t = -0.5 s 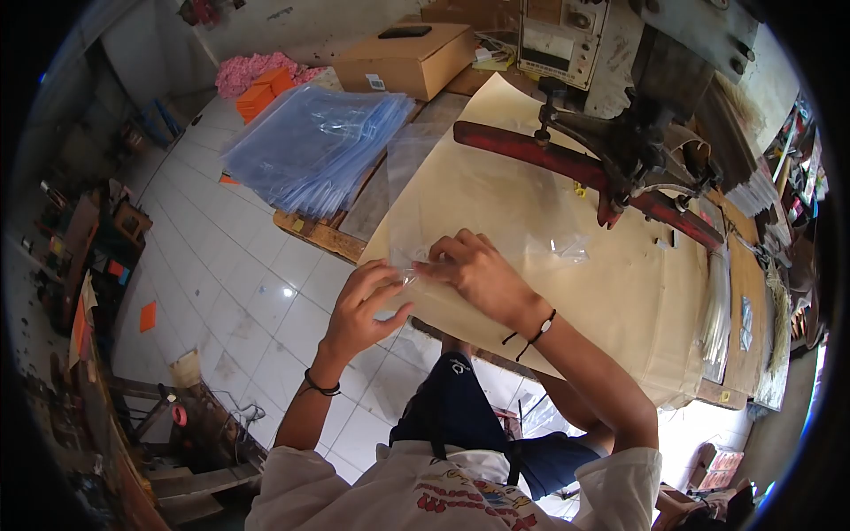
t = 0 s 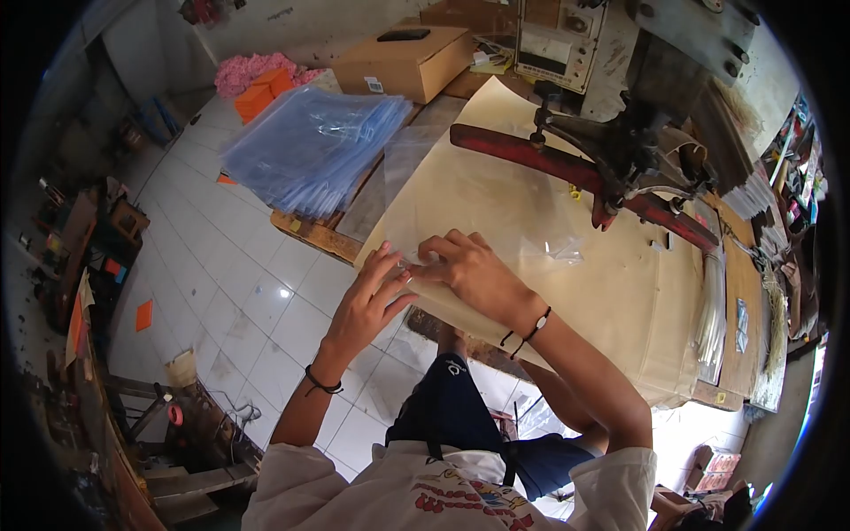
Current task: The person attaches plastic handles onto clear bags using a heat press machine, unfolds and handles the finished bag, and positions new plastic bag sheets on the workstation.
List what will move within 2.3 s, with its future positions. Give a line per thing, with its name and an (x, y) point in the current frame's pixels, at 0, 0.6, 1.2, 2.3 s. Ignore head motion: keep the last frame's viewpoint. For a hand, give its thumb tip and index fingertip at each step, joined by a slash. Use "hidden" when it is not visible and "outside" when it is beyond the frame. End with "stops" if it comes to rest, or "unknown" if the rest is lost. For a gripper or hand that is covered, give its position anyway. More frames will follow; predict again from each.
clear plastic bag sheet: (469, 212) (477, 221) (482, 218) (487, 224)
left hand: (410, 296)/(406, 277) (409, 293)/(408, 278) (404, 279)/(405, 264) (442, 286)/(443, 250)
right hand: (439, 281)/(416, 274) (517, 291)/(511, 260) (569, 275)/(586, 250) (552, 270)/(563, 268)

